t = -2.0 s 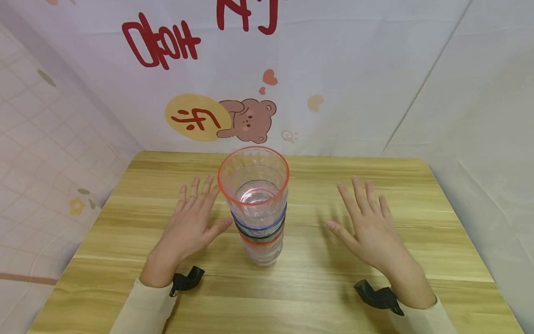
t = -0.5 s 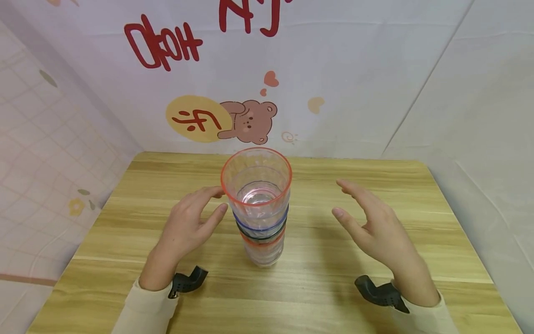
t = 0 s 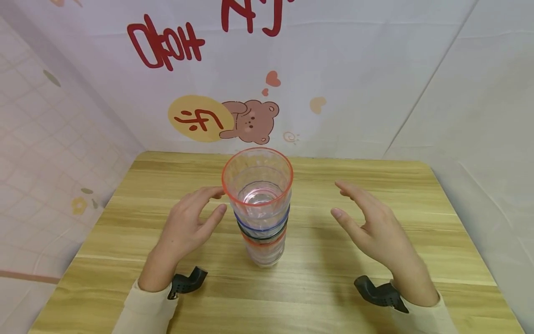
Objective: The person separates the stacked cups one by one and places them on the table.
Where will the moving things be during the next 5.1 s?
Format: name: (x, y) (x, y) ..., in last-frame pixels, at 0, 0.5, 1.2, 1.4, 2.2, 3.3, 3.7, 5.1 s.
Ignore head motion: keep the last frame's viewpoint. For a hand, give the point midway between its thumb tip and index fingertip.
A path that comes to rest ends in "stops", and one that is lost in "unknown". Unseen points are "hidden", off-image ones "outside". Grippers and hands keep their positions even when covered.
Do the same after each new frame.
left hand: (225, 200) (224, 197) (226, 199) (226, 199) (226, 196) (238, 198) (243, 197) (257, 194)
right hand: (337, 199) (336, 197) (329, 192) (327, 190) (312, 186) (296, 180) (291, 176) (262, 186)

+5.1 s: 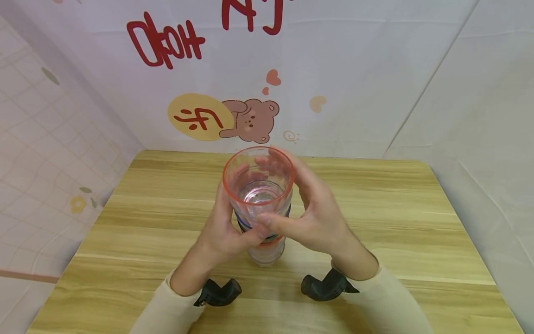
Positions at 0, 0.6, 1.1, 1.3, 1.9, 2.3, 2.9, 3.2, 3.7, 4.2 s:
pink translucent plastic cup: (259, 182) (261, 178) (267, 172) (272, 166) (306, 151) (330, 146) (350, 149) (355, 151) (362, 153) (368, 157)
right hand: (263, 185) (267, 181) (270, 170) (277, 163) (308, 145) (334, 142) (353, 145) (356, 146) (366, 148) (373, 153)

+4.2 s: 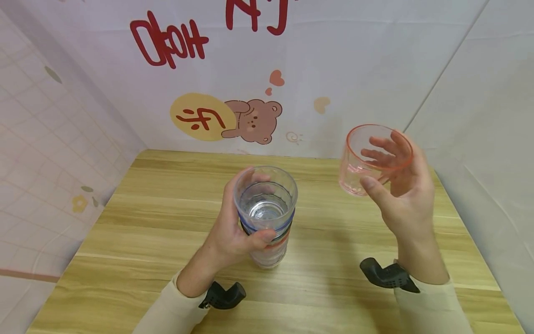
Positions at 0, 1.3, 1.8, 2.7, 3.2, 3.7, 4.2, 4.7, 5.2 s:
pink translucent plastic cup: (373, 160) (375, 164) (374, 167) (376, 169) (376, 172) (376, 175) (377, 177) (377, 179) (374, 180)
right hand: (378, 156) (384, 162) (383, 164) (382, 165) (383, 167) (383, 170) (385, 173) (385, 176) (382, 176)

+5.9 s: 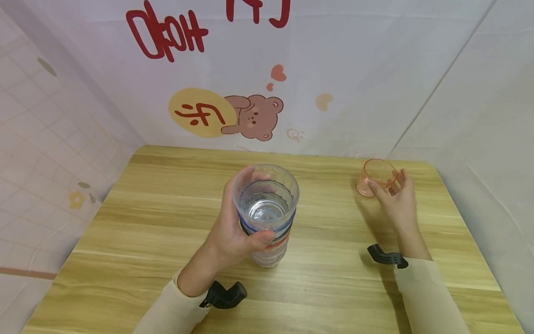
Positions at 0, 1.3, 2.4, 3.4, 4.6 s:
right hand: (391, 174) (394, 165) (378, 166) (364, 167) (346, 171)

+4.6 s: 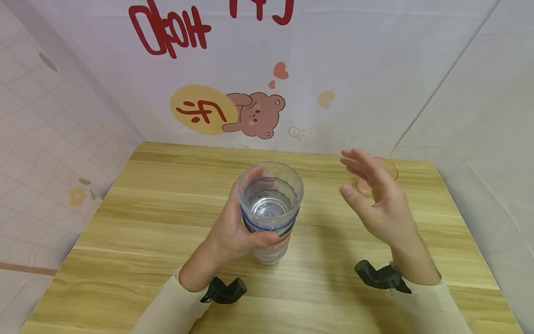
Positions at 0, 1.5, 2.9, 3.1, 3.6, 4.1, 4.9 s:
clear colorless plastic cup: (270, 197) (270, 197) (270, 197) (270, 197) (271, 197) (270, 196) (276, 186)
left hand: (269, 197) (269, 198) (269, 198) (269, 198) (270, 199) (273, 203) (276, 206)
right hand: (349, 170) (317, 180) (295, 188) (288, 189) (279, 192) (275, 196) (283, 185)

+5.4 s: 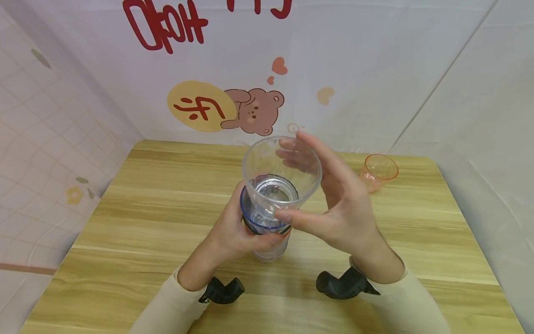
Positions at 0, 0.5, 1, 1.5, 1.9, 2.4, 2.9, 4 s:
clear colorless plastic cup: (280, 178) (300, 165) (321, 160) (337, 154) (335, 157) (340, 157) (345, 156) (346, 157)
right hand: (288, 175) (307, 162) (327, 154) (343, 150) (342, 151) (346, 149) (352, 148) (354, 151)

